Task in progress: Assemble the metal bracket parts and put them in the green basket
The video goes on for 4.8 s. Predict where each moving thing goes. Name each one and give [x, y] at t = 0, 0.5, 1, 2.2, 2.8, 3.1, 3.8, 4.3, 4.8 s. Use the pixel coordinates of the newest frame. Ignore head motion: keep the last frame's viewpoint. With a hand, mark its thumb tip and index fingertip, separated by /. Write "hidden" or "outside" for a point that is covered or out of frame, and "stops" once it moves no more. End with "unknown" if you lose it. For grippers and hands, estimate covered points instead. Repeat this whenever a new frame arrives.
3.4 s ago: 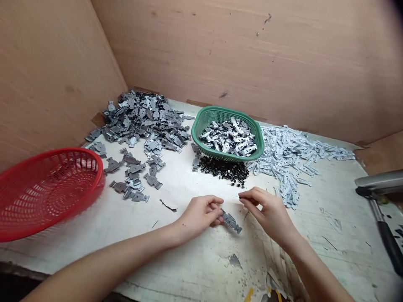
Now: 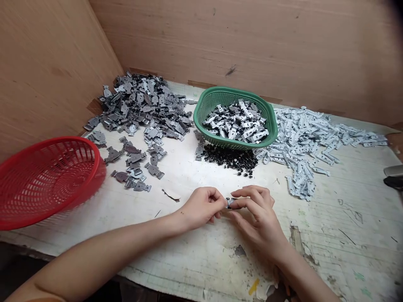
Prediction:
gray metal base plate: [231, 203] [231, 205] hidden [234, 203] [234, 203] [234, 203] [233, 207] [237, 208] [238, 212]
black wheel axle: [229, 203] [235, 200] [239, 212] [240, 236] [240, 232] [239, 203] [231, 207] [232, 208] [234, 212]
left hand: [231, 201]/[224, 207] [227, 202]/[222, 206] [236, 209]/[236, 214] [251, 233]/[239, 240] [245, 223]/[235, 230] [224, 198]/[218, 196] [230, 204]/[225, 209] [232, 204]/[226, 210] [236, 207]/[228, 212]
right hand: [235, 210]/[232, 208] [242, 203]/[240, 204] [243, 214]/[242, 213] [246, 241]/[249, 251] [246, 237]/[247, 237] [245, 213]/[245, 216] [235, 214]/[233, 216] [241, 218]/[235, 213] [242, 222]/[236, 217]

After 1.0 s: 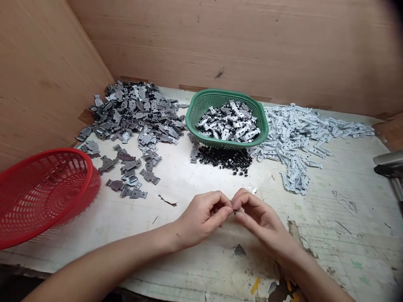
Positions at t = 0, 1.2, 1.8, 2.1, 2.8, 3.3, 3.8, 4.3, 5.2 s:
gray metal base plate: hidden [231, 203] [231, 203] [231, 203] [230, 207] [234, 207] [234, 212] [233, 216] [233, 210]
black wheel axle: [234, 211] [237, 236] [236, 231] [235, 203] [228, 207] [228, 208] [231, 212] [230, 215] [224, 209]
left hand: [232, 209]/[232, 214] [246, 231]/[236, 240] [240, 223]/[232, 230] [220, 199]/[214, 197] [227, 204]/[222, 210] [228, 204]/[222, 211] [232, 207]/[224, 212] [232, 212]/[226, 217] [225, 206]/[219, 207]
right hand: [239, 214]/[238, 212] [243, 240]/[247, 249] [243, 236]/[243, 236] [241, 212]/[241, 216] [232, 214]/[230, 216] [237, 217]/[231, 213] [239, 221]/[233, 217] [241, 225]/[235, 222] [233, 219]/[224, 214]

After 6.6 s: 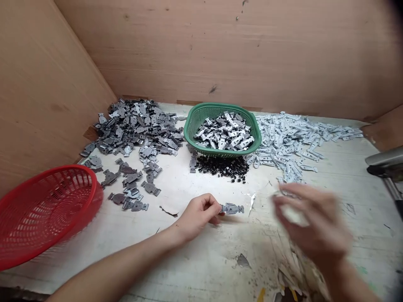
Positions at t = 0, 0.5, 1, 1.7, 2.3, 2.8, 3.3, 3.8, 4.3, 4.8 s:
black wheel axle: hidden hidden hidden hidden hidden hidden [247, 202] [239, 207] stops

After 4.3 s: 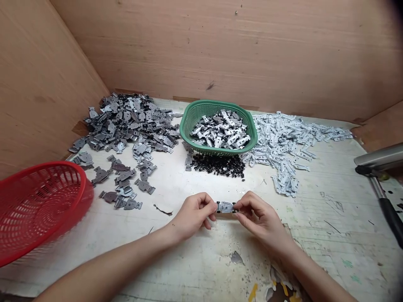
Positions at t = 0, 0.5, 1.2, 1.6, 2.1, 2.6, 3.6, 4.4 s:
white metal cover piece: hidden hidden hidden [255, 195] [255, 199] [233, 207] [228, 205] [227, 207]
right hand: [238, 212]/[236, 212] [247, 212]/[243, 206] [273, 189]/[271, 190] [259, 200]/[253, 190] [266, 198]/[262, 202] [245, 207]/[241, 205] [240, 201]/[241, 202] [235, 207]/[238, 215]

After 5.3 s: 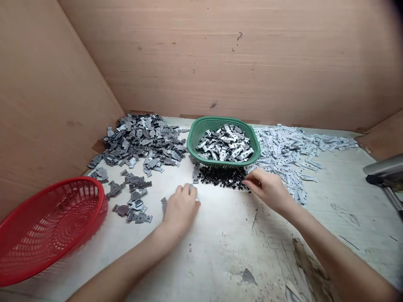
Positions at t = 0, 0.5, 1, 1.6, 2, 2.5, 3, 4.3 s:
small bunch of gray plates: [189, 192] [211, 214] [207, 210] [202, 205] stops
black wheel axle: hidden [249, 192] [248, 190] [230, 212] [227, 218] [227, 218] [220, 210] [222, 215]
black wheel axle: hidden hidden hidden hidden hidden hidden [248, 192] [243, 202]
left hand: [195, 201]/[196, 195] [223, 229]/[218, 206] [224, 219]/[227, 210] [231, 218]/[224, 212] [230, 218]/[224, 224] [227, 216]/[222, 223] [220, 207]/[216, 215] [222, 214]/[216, 220]
right hand: [247, 181]/[248, 185] [251, 192]/[252, 195] [252, 193]/[249, 197] [236, 215]/[234, 219] [235, 221]/[230, 223] [248, 211]/[240, 209] [253, 194]/[251, 196] [254, 204]/[245, 203]

